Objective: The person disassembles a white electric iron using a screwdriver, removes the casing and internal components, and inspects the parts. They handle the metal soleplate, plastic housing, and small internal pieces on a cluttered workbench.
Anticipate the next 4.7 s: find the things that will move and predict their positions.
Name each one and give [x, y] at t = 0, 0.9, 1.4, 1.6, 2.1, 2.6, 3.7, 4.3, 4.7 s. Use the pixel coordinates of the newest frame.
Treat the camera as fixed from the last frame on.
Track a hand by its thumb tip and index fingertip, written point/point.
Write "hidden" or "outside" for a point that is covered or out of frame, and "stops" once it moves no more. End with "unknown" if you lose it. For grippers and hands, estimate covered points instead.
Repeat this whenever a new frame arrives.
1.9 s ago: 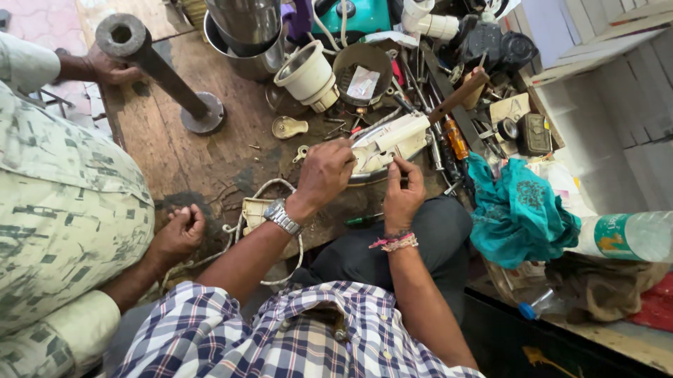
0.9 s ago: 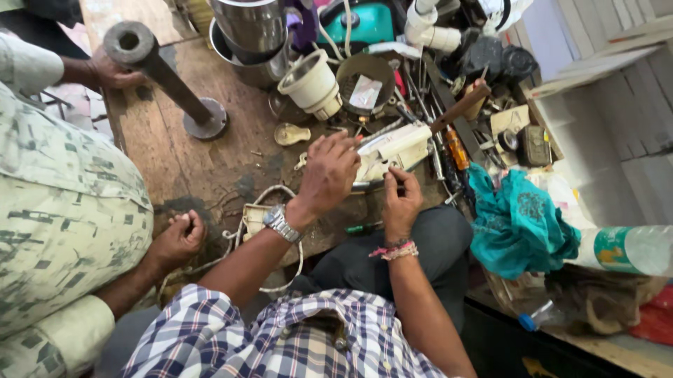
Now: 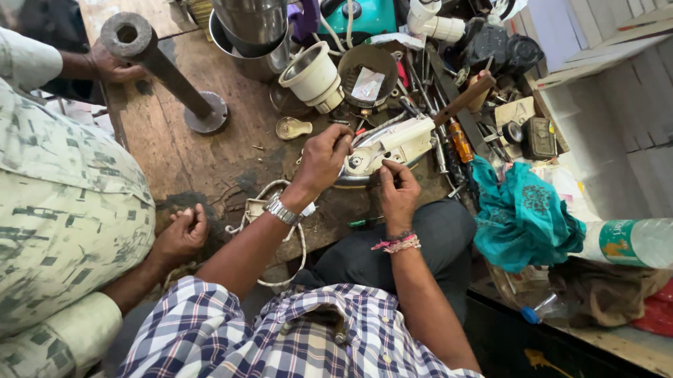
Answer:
beige plastic thermostat lever: [292, 128] [292, 128] [292, 128] [292, 128] [292, 128] [292, 128] [328, 125] [374, 145] [361, 123]
small cream plastic ring with tab: [304, 154] [304, 154] [304, 154] [304, 154] [304, 154] [340, 171] [389, 157] [382, 145] [377, 149]
thin bent metal rod: hidden [289, 157] [271, 163] stops
left hand: [352, 135]/[354, 132] [281, 152]/[281, 151] [316, 166]/[305, 171] [315, 163]/[308, 149] [303, 154]/[292, 146] [330, 175]/[327, 169] [330, 142]/[321, 105] [366, 139]/[373, 127] [345, 122]/[353, 114]
right hand: [384, 169]/[384, 163] [384, 168]/[384, 163] [383, 168]/[384, 161] [383, 167]/[383, 161] [379, 167]/[379, 160] [346, 192]/[351, 178] [387, 166]/[395, 145] [390, 152]/[393, 138] [384, 157]/[387, 141]

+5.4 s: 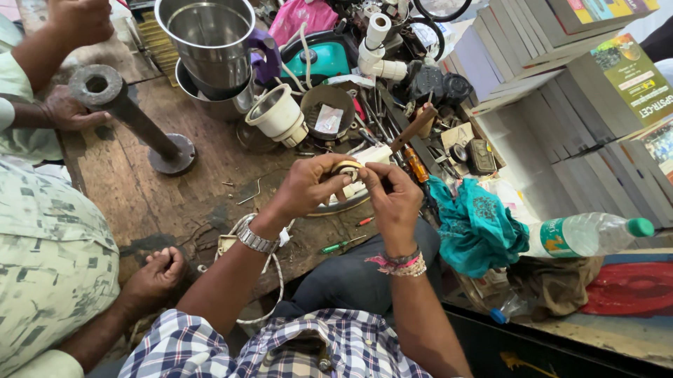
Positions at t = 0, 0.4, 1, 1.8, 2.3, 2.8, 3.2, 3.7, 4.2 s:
beige plastic thermostat lever: [347, 167] [350, 172] [350, 177] [352, 181] [351, 185] stops
left hand: [347, 179]/[353, 162] [349, 178]/[356, 156] [348, 183]/[357, 157] [338, 167]/[356, 162] [339, 171]/[356, 169] [342, 169]/[357, 170] [349, 180]/[360, 172] stops

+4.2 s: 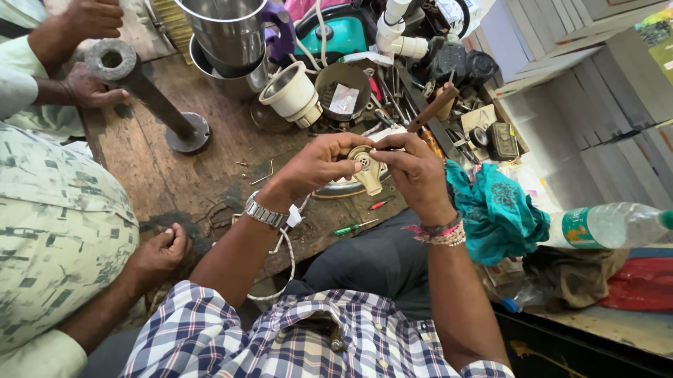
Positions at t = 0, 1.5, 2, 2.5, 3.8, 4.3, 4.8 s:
beige plastic thermostat lever: [366, 170] [355, 152] [346, 141] [352, 146] [358, 147] stops
small cream plastic ring with tab: [363, 162] [350, 154] [335, 144] [344, 149] [356, 149] stops
left hand: [361, 167]/[374, 148] [342, 152]/[341, 145] [329, 140]/[329, 135] [339, 145]/[339, 140] [355, 151]/[355, 146] stops
right hand: [383, 160]/[372, 152] [371, 162]/[378, 143] [335, 212]/[327, 207] [352, 207]/[348, 203] [365, 159]/[364, 144] [367, 155]/[371, 146] [366, 154]/[368, 149]

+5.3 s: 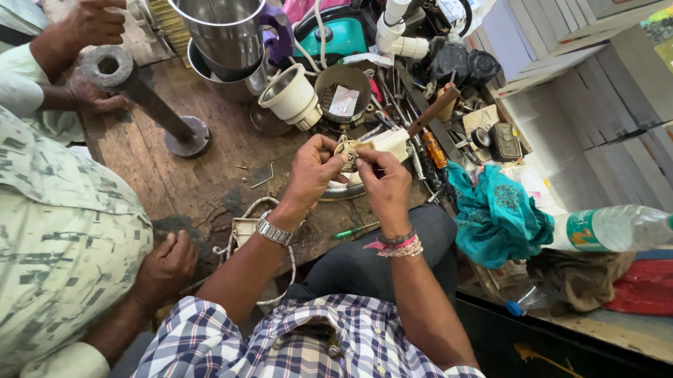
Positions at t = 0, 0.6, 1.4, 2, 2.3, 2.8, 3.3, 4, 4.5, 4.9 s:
beige plastic thermostat lever: [352, 151] [355, 147] [359, 156] [355, 158] [354, 157] [355, 155] [350, 160] [353, 162] stops
right hand: [358, 160]/[360, 149] [357, 163]/[360, 157] [375, 155]/[379, 149] [365, 162]/[367, 153] [361, 164]/[362, 156] [358, 166]/[359, 157] [355, 170]/[357, 157] [369, 169]/[371, 155] [357, 172]/[360, 148] [354, 176]/[357, 156]

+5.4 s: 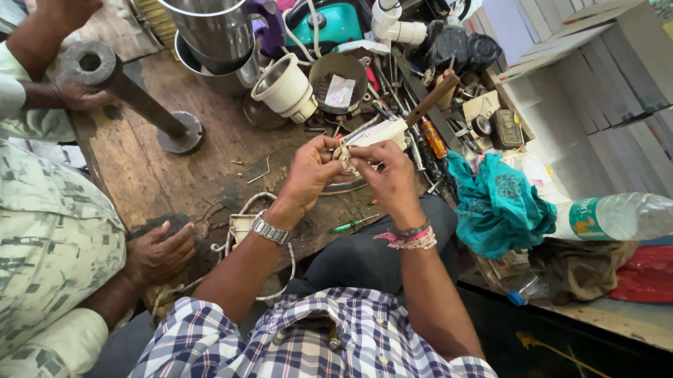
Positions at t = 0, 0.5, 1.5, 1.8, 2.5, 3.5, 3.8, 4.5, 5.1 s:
beige plastic thermostat lever: [348, 158] [356, 150] [279, 110] [274, 118] [270, 118] [346, 130] [349, 133] stops
small cream plastic ring with tab: [345, 156] [346, 154] [270, 110] [264, 121] [260, 122] [337, 136] [342, 137] [347, 142] [339, 139]
thin bent metal rod: [262, 174] [262, 174] [262, 174] [262, 174] hidden [359, 144] [368, 146] [375, 146] [356, 155]
left hand: [346, 163]/[345, 147] [348, 156]/[347, 144] [281, 116]/[278, 106] [265, 121]/[261, 111] [260, 121]/[258, 112] [337, 138]/[333, 128] [343, 144]/[345, 116] [348, 149]/[352, 134] [347, 147]/[349, 129]
right hand: [355, 164]/[354, 148] [353, 157]/[368, 131] [329, 162]/[324, 153] [286, 192]/[275, 179] [288, 189]/[289, 188] [349, 141]/[353, 133] [353, 140]/[355, 133] [362, 148]/[362, 140] [367, 163]/[363, 149]

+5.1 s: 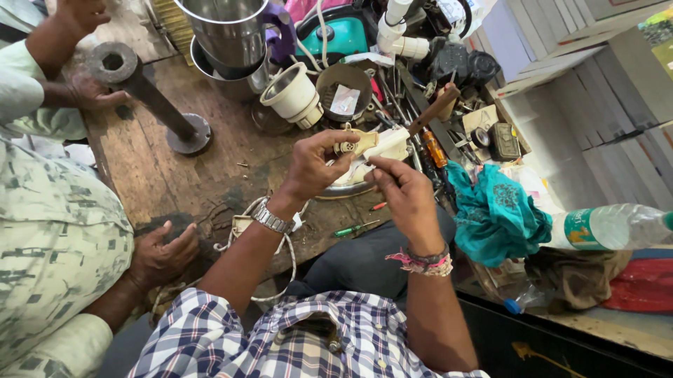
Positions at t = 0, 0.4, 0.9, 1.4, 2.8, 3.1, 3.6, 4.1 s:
left hand: [353, 155]/[355, 138] [351, 157]/[355, 136] [352, 156]/[358, 136] [351, 156]/[358, 137] [345, 152]/[345, 136] [348, 160]/[343, 151] stops
right hand: [374, 172]/[370, 158] [376, 165]/[383, 160] [372, 161]/[382, 158] [369, 163]/[377, 162] [360, 166]/[367, 168] [352, 168]/[361, 170] [355, 172]/[360, 163] [354, 171]/[361, 164]

